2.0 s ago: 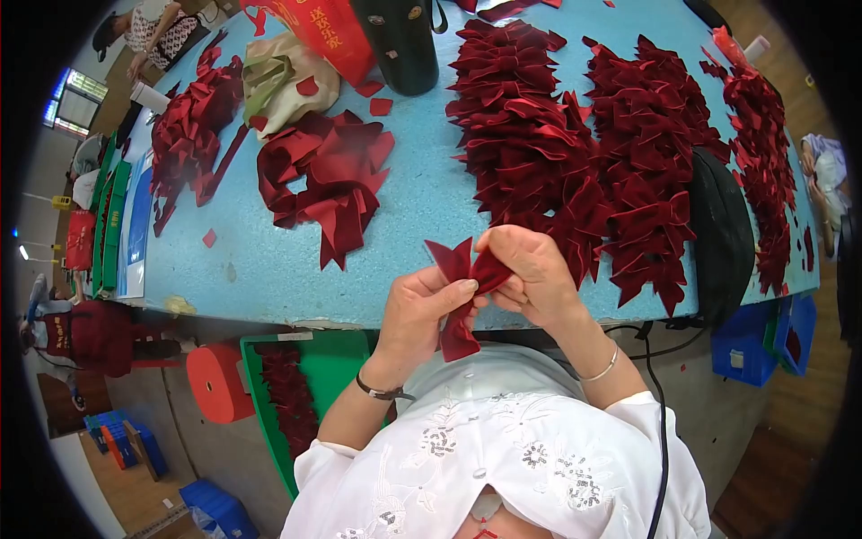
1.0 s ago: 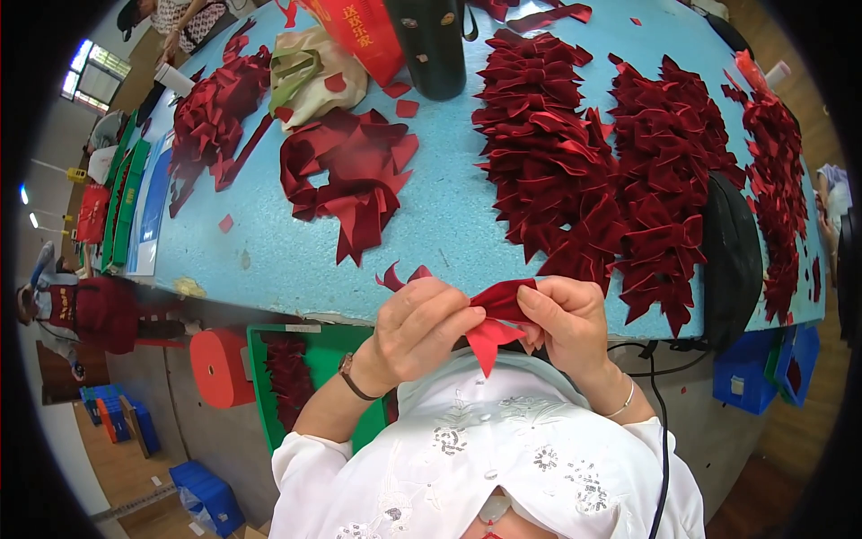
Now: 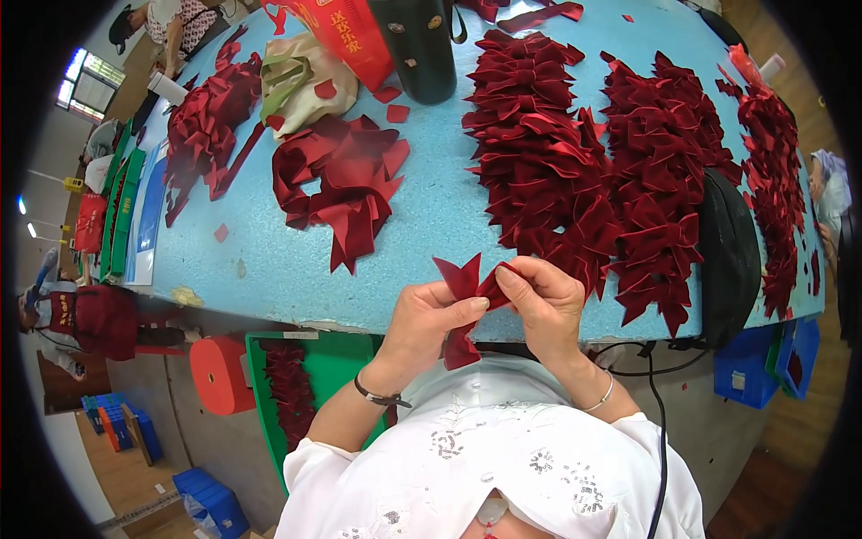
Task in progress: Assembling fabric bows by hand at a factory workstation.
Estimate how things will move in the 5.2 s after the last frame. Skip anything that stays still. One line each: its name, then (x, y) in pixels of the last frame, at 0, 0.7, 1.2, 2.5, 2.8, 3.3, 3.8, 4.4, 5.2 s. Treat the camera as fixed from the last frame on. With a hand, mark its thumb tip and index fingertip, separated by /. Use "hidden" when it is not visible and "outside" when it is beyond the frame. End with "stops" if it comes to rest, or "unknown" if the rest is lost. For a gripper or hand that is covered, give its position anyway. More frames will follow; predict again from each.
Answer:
dark red velvet bow: (474, 296) (476, 310) (453, 266) (436, 269) (448, 266) (451, 307) (454, 299) (458, 297) (460, 311)
left hand: (482, 298)/(485, 298) (491, 316)/(489, 317) (450, 251)/(458, 254) (425, 267)/(426, 254) (439, 278)/(437, 259) (443, 318)/(436, 305) (459, 308)/(446, 315) (451, 298)/(460, 304) (454, 313)/(464, 310)
right hand: (499, 276)/(500, 271) (477, 288)/(482, 279) (479, 312)/(482, 302) (492, 287)/(501, 271) (472, 284)/(471, 273) (473, 310)/(469, 305) (479, 279)/(477, 284) (477, 284)/(474, 285) (476, 312)/(479, 305)

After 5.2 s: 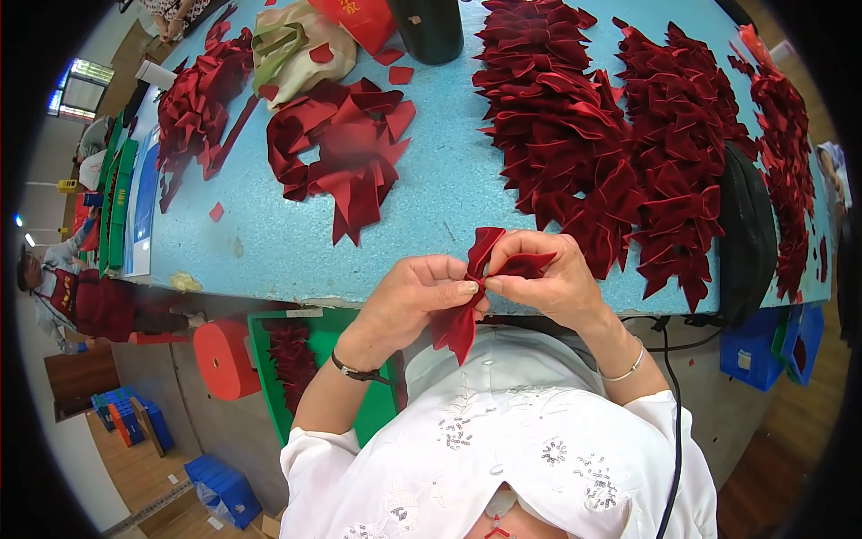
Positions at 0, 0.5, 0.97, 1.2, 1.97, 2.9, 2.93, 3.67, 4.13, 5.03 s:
dark red velvet bow: (475, 283) (485, 285) (472, 279) (469, 278) (474, 276) (488, 287) (488, 290) (493, 290) (490, 286) (477, 280)
left hand: (469, 285)/(479, 281) (482, 295)/(483, 282) (486, 284)/(483, 276) (481, 282)/(480, 279) (483, 290)/(479, 282) (499, 302)/(497, 288) (500, 302)/(498, 289) (503, 295)/(502, 293) (493, 291)/(487, 289) (472, 261)/(466, 258)
right hand: (494, 284)/(496, 276) (500, 276)/(500, 273) (498, 267)/(494, 269) (505, 238)/(499, 237) (500, 262)/(498, 241) (499, 266)/(496, 249) (499, 266)/(496, 247) (493, 257)/(507, 263) (492, 247)/(501, 258) (488, 267)/(491, 264)

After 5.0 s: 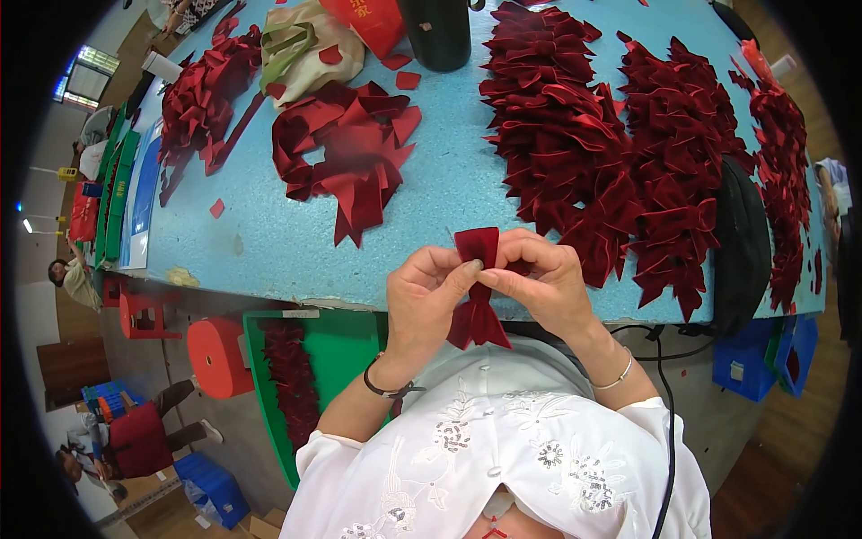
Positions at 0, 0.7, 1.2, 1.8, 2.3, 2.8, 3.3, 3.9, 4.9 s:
dark red velvet bow: (478, 284) (473, 295) (481, 281) (483, 282) (484, 293) (480, 299) (464, 280) (431, 228) (430, 245)
left hand: (474, 266)/(467, 263) (459, 264)/(459, 263) (467, 272)/(472, 258) (485, 292)/(487, 279) (485, 306)/(483, 295) (490, 302)/(485, 303) (468, 288)/(454, 301) (425, 220)/(426, 234) (424, 226)/(425, 235)
right hand: (489, 272)/(492, 269) (489, 286)/(498, 286) (492, 268)/(500, 270) (495, 263)/(502, 268) (493, 253)/(495, 247) (477, 265)/(481, 259) (484, 213)/(485, 206) (456, 284)/(460, 290) (464, 234)/(459, 241)

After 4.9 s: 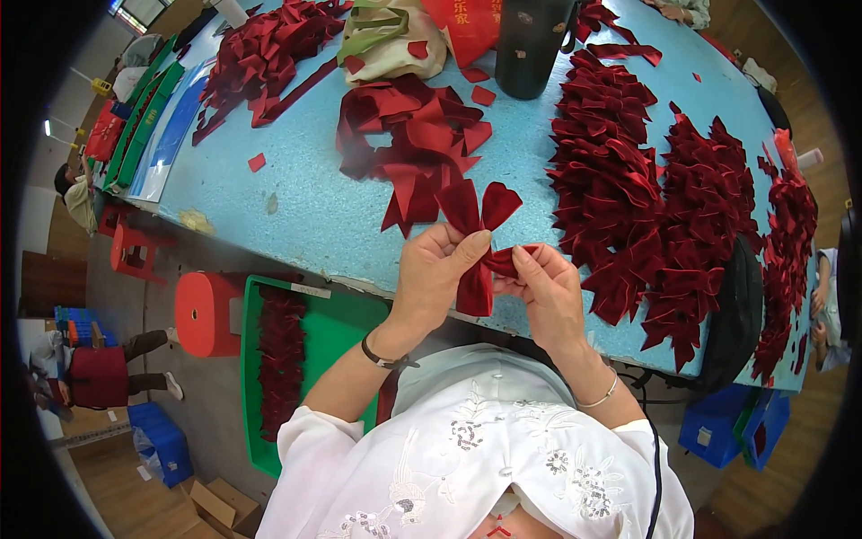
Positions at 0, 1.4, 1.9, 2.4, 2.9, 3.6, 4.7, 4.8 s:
dark red velvet bow: (481, 252) (486, 257) (490, 268) (493, 269) (497, 258) (495, 266) (472, 242) (467, 242)
left hand: (482, 233)/(478, 242) (486, 253)/(471, 234) (493, 279)/(476, 260) (495, 279)/(482, 263) (493, 251)/(489, 244) (484, 262)/(485, 250) (470, 238)/(465, 253) (458, 233)/(456, 254)
right hand: (514, 250)/(506, 255) (502, 303)/(504, 302) (509, 293)/(502, 302) (505, 306)/(505, 305) (510, 301)/(514, 298) (508, 304)/(509, 304) (535, 295)/(539, 296) (527, 298)/(531, 295)

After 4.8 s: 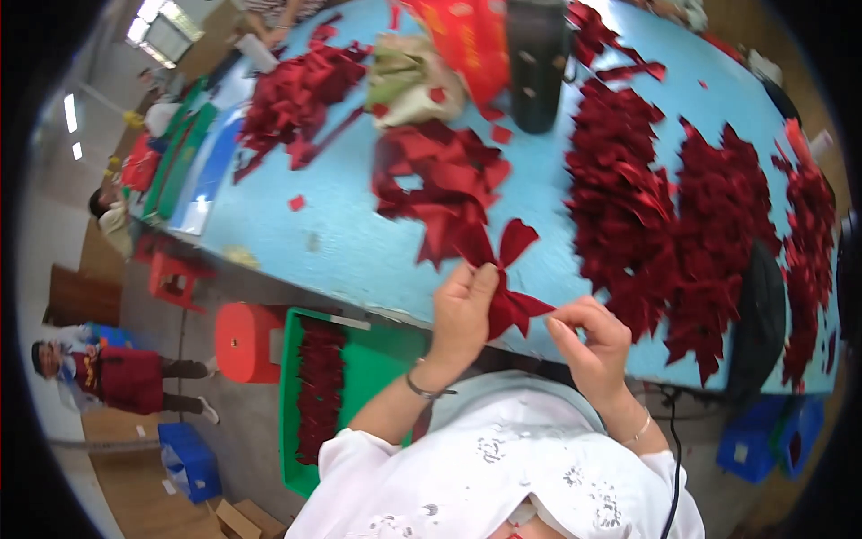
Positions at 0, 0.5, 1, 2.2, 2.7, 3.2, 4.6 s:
dark red velvet bow: (500, 274) (520, 291) (528, 289) (527, 283) (528, 291) (520, 286) (519, 283)
left hand: (492, 265)/(491, 285) (509, 280)/(517, 292) (522, 285)/(525, 287) (515, 272)/(524, 275) (530, 288)/(528, 281) (521, 279)/(516, 268) (516, 302)/(512, 272)
right hand: (554, 322)/(557, 319) (536, 329)/(541, 318) (540, 323)/(543, 311) (543, 337)/(544, 323) (529, 347)/(535, 341) (546, 340)/(548, 347) (574, 320)/(566, 335)

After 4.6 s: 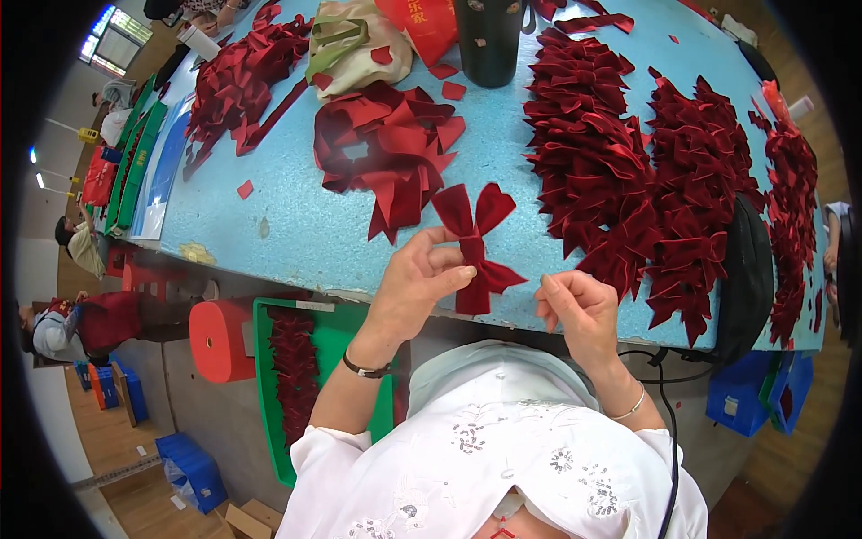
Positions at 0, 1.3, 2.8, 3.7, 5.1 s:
dark red velvet bow: (473, 249) (465, 267) (451, 271) (448, 270) (437, 264)
left hand: (470, 271)/(464, 237) (447, 280)/(443, 268) (439, 299)/(414, 285) (417, 304)/(412, 305) (466, 299)/(465, 287)
right hand: (539, 285)/(533, 301) (490, 252)/(491, 245) (466, 274)/(465, 268) (461, 275)/(460, 269) (468, 269)/(460, 263)

